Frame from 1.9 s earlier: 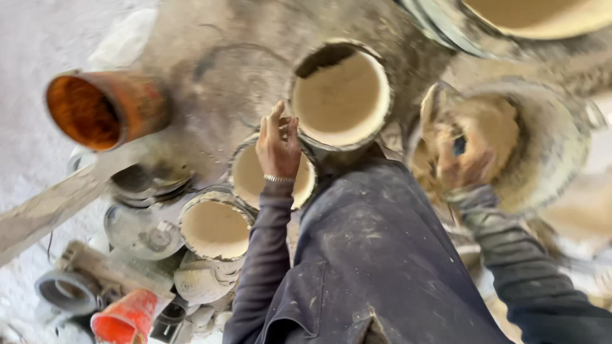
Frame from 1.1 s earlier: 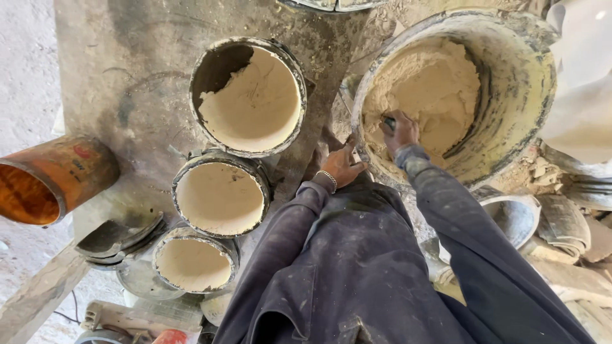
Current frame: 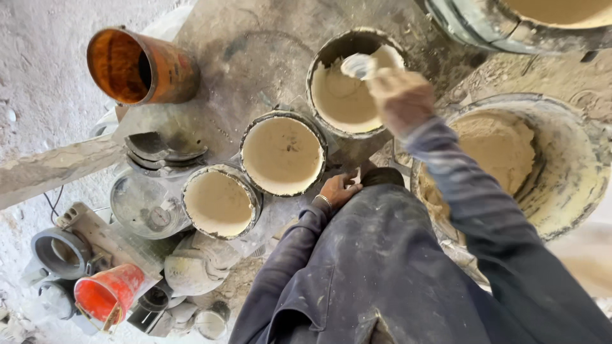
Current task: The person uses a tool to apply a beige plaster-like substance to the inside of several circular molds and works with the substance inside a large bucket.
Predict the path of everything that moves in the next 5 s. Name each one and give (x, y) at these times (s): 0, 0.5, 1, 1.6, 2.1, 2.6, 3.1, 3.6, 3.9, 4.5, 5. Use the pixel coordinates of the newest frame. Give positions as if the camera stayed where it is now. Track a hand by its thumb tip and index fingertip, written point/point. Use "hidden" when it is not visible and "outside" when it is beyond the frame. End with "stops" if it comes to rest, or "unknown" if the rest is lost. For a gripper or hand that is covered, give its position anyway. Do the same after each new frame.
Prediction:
small trowel with blue handle: (367, 71) (445, 180) (449, 191) (384, 73) (348, 95) (331, 98) (348, 91) (338, 87) (340, 96) (339, 77) (348, 106)
left hand: (363, 185)/(357, 173) (358, 209)/(355, 200) (354, 201)/(351, 197) (336, 194)/(338, 175) (307, 72)/(310, 71) (287, 60)/(302, 64) (275, 61)/(304, 68) stops
right hand: (376, 92)/(373, 88) (446, 192)/(447, 193) (454, 202)/(455, 190) (380, 95)/(387, 77) (343, 103)/(341, 107) (327, 90)/(325, 96) (349, 87)/(349, 95) (336, 83)/(331, 87) (347, 92)/(344, 101) (343, 72)/(336, 76) (353, 97)/(347, 102)

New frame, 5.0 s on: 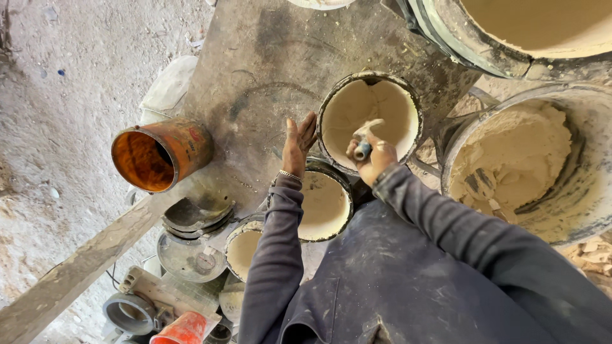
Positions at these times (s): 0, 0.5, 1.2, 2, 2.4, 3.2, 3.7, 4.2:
small trowel with blue handle: (365, 140) (359, 103) (419, 133) (370, 90) (380, 68) (358, 112) (366, 78) (373, 78)
left hand: (285, 120)/(311, 112) (286, 122)/(312, 114) (284, 150)/(299, 130) (353, 230)/(350, 210) (355, 228)/(351, 207) (359, 227)/(354, 206) (365, 220)/(359, 199) (370, 219)/(365, 198)
right hand: (369, 130)/(364, 134) (364, 99)/(363, 98) (434, 132)/(431, 143) (389, 97)/(392, 94) (395, 90)/(399, 75) (366, 116)/(363, 117) (377, 94)/(373, 82) (395, 77)/(386, 75)

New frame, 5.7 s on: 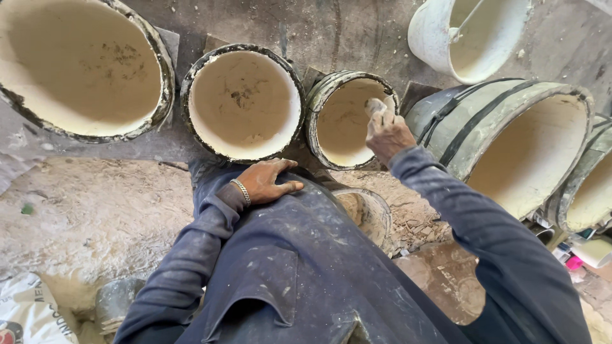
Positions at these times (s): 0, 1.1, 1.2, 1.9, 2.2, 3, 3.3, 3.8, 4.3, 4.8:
small trowel with blue handle: (378, 111) (355, 98) (365, 95) (403, 135) (352, 109) (380, 134) (381, 125) (354, 119) (359, 129) (376, 145)
left hand: (303, 185)/(297, 165) (299, 187)/(290, 165) (299, 188)/(290, 166) (297, 187)/(290, 164) (295, 187)/(286, 164) stops
right hand: (384, 129)/(381, 122) (359, 112)/(363, 113) (366, 109)/(370, 108) (405, 142)/(410, 133) (362, 117)/(365, 113) (386, 131)/(390, 127) (386, 119)/(399, 123) (367, 130)/(368, 126) (368, 130)/(374, 127) (375, 148)/(382, 147)

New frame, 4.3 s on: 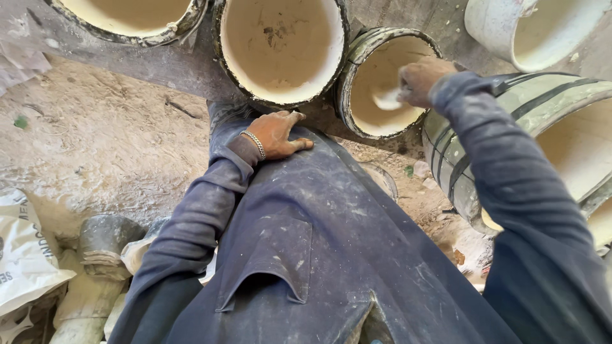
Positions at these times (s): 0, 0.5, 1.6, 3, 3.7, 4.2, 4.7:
small trowel with blue handle: (395, 97) (409, 117) (374, 88) (341, 64) (388, 88) (360, 59) (404, 62)
left hand: (312, 142)/(305, 117) (312, 144)/(304, 118) (381, 87)/(383, 50) (381, 8)/(368, 28) (378, 3)/(366, 25) (374, 7)/(362, 32) (375, 2)/(363, 28)
right hand: (405, 99)/(411, 98) (408, 121)/(415, 121) (366, 91)/(370, 92) (346, 67)/(334, 64) (394, 93)/(385, 85) (369, 57)/(360, 53) (410, 71)/(405, 58)

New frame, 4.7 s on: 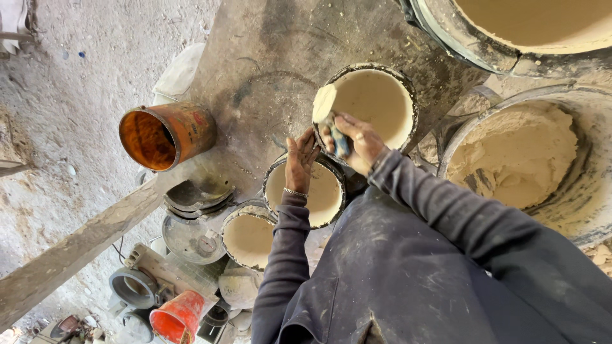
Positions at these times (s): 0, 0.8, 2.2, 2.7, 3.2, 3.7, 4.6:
small trowel with blue handle: (330, 118) (348, 101) (386, 61) (367, 95) (355, 78) (380, 79) (386, 124)
left hand: (285, 140)/(310, 129) (285, 143)/(310, 130) (349, 215)/(347, 199) (346, 213)/(344, 198) (348, 211)/(344, 195) (350, 209)/(349, 190) (351, 172)/(340, 158)
right hand: (337, 116)/(330, 112) (353, 96)/(349, 95) (394, 86)/(396, 73) (384, 97)/(382, 91) (362, 85)/(359, 79) (378, 84)/(392, 76) (397, 124)/(401, 118)

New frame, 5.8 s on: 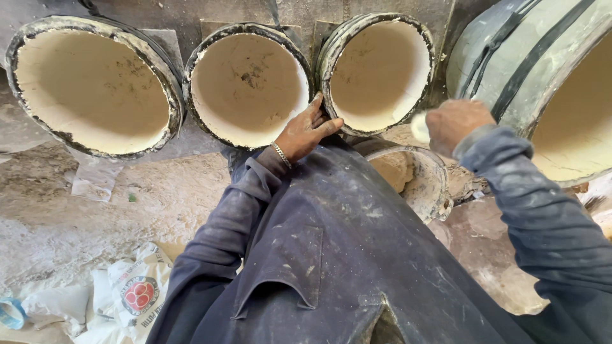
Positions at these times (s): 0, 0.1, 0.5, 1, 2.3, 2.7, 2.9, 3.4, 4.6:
small trowel with blue handle: (425, 127) (408, 92) (363, 73) (378, 104) hidden (425, 90) (402, 67) (363, 73) (347, 70)
left hand: (344, 120)/(320, 92) (343, 121)/(319, 93) (340, 119)/(318, 94) (339, 119)/(318, 93) (340, 117)/(318, 90) (340, 113)/(321, 91) (335, 113)/(328, 92) (360, 86)/(342, 43) (335, 53)/(329, 42)
right hand: (438, 137)/(440, 137) (425, 114)/(424, 110) (382, 87)/(381, 87) (385, 97)/(393, 101) (403, 96)/(410, 95) (430, 94)/(448, 83) (401, 72)/(396, 65) (357, 79)/(354, 85) (355, 63)/(347, 65)

